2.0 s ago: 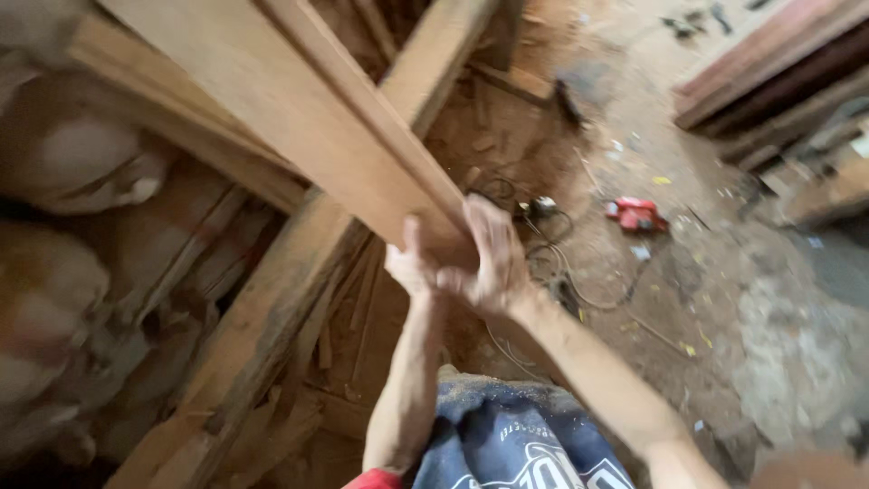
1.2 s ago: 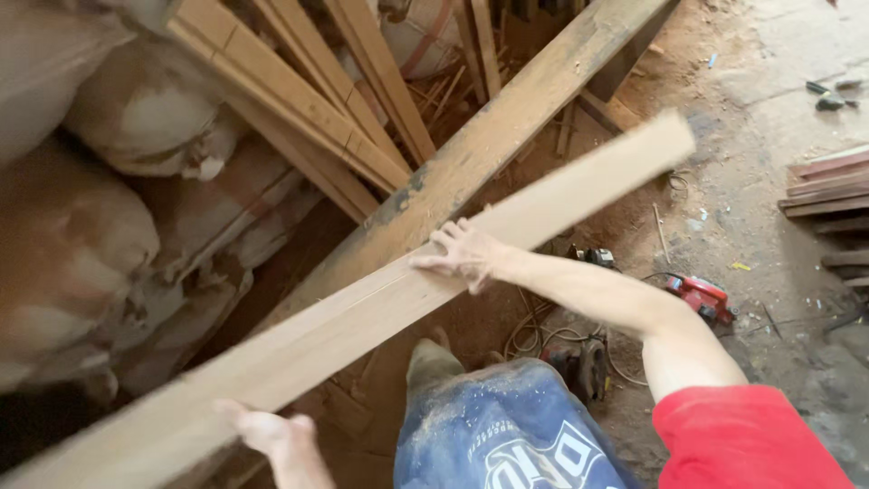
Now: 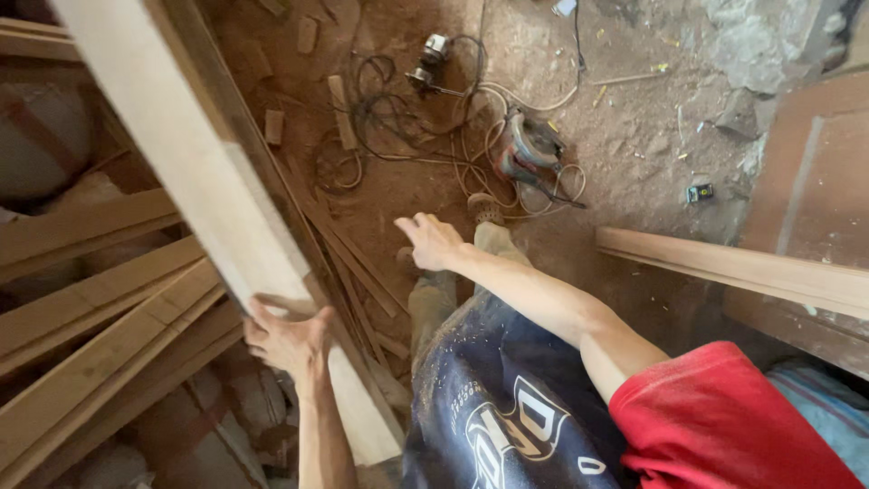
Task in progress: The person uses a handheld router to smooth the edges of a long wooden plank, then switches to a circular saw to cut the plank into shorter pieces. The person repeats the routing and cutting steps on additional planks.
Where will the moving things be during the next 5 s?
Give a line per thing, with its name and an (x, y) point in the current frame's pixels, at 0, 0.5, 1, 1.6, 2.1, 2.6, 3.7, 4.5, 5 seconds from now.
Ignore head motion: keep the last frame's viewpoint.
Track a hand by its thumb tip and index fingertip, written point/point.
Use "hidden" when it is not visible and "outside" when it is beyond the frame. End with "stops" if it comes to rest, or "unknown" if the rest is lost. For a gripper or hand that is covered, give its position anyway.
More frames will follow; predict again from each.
long light wooden plank: (204, 183) (216, 249) (216, 249) (216, 249) (216, 249) (217, 312) outside stops
red and grey circular saw: (530, 149) (530, 149) (545, 132) (532, 193) (431, 293) (385, 359) (400, 397) (389, 404) (388, 406)
left hand: (326, 300)/(248, 298) (517, 259)/(505, 242) (490, 259)/(475, 252) (440, 306)/(425, 298) (363, 386)/(342, 389) (334, 356)/(274, 365) (340, 406)/(346, 395) (335, 414)/(344, 395) (335, 418)/(347, 393)
right hand: (420, 250)/(400, 219) (507, 206)/(510, 192) (520, 177)/(532, 151) (535, 224)/(542, 210) (492, 321)/(469, 289) (449, 388)/(425, 364) (397, 401)/(421, 384) (388, 409)/(417, 390) (384, 413)/(416, 393)

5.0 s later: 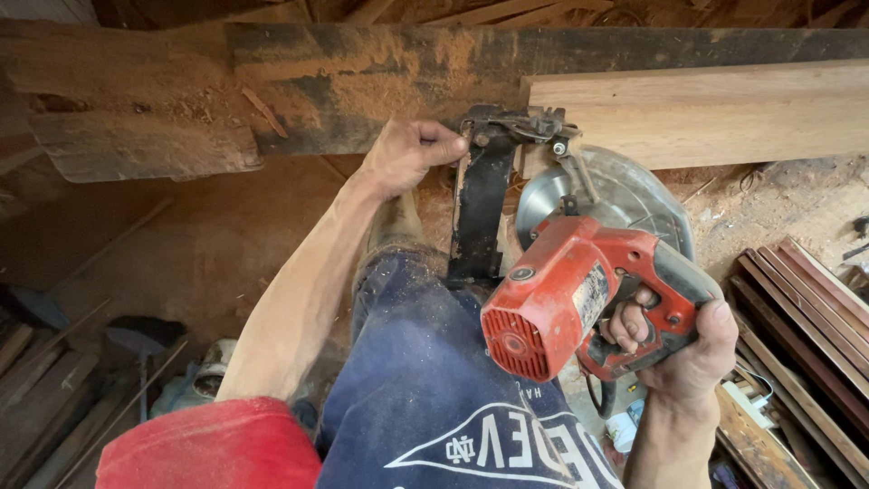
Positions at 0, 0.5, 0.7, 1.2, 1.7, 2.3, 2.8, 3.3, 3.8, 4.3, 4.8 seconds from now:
red and grey circular saw: (587, 261) (587, 260) (587, 261) (588, 258) (590, 256) (593, 247) (598, 241) (602, 232) (607, 228) (606, 219) (616, 166)
right hand: (726, 308)/(645, 307) (732, 311)/(650, 313) (735, 312)/(651, 313) (737, 312)/(655, 315) (745, 316)/(656, 312) (756, 309)/(664, 307) (768, 305)/(670, 302) (774, 302)/(677, 293) (785, 300)/(682, 293) (686, 302)/(680, 271) (690, 242)/(687, 214)

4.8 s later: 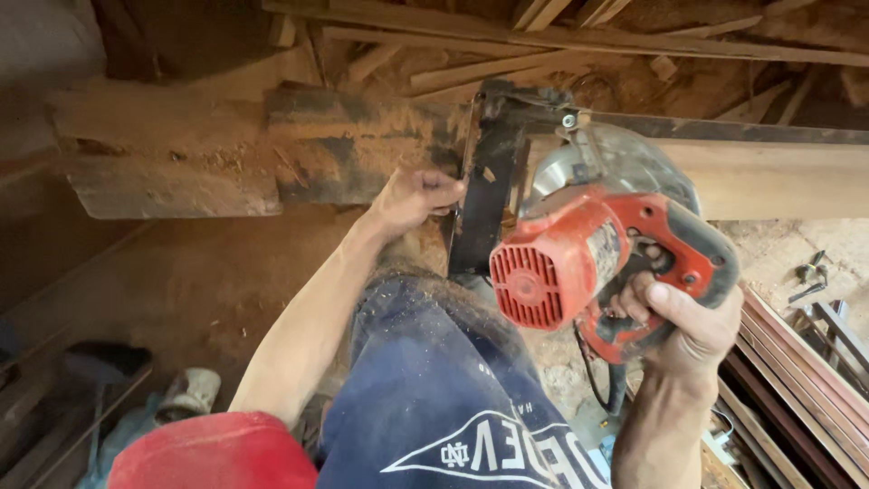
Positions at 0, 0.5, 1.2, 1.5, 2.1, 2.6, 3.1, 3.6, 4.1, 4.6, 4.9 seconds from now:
long light wooden plank: (767, 179) (767, 179) (770, 144) (778, 227) (777, 171) (802, 210) (844, 248) (737, 225) (712, 242) (797, 297) (806, 257)
red and grey circular saw: (597, 217) (593, 200) (648, 310) (651, 397) outside outside (698, 476) (655, 434) (661, 415) (676, 424) (735, 417)
left hand: (462, 189)/(459, 197) (449, 178)/(453, 182) (492, 203)/(512, 120) (481, 299)/(494, 223) (594, 285)/(570, 235) (601, 234)/(629, 221) (633, 259)/(682, 258) (641, 301)/(701, 290) (674, 288)/(739, 267) (709, 286)/(767, 248) (701, 241)/(761, 183)
right hand: (661, 289)/(659, 264) (664, 249)/(651, 219) (620, 355)/(628, 342) (630, 424)/(647, 410) outside outside outside (636, 453)/(643, 446) (638, 445)/(645, 433) (647, 448)/(662, 438) (700, 445)/(718, 429)

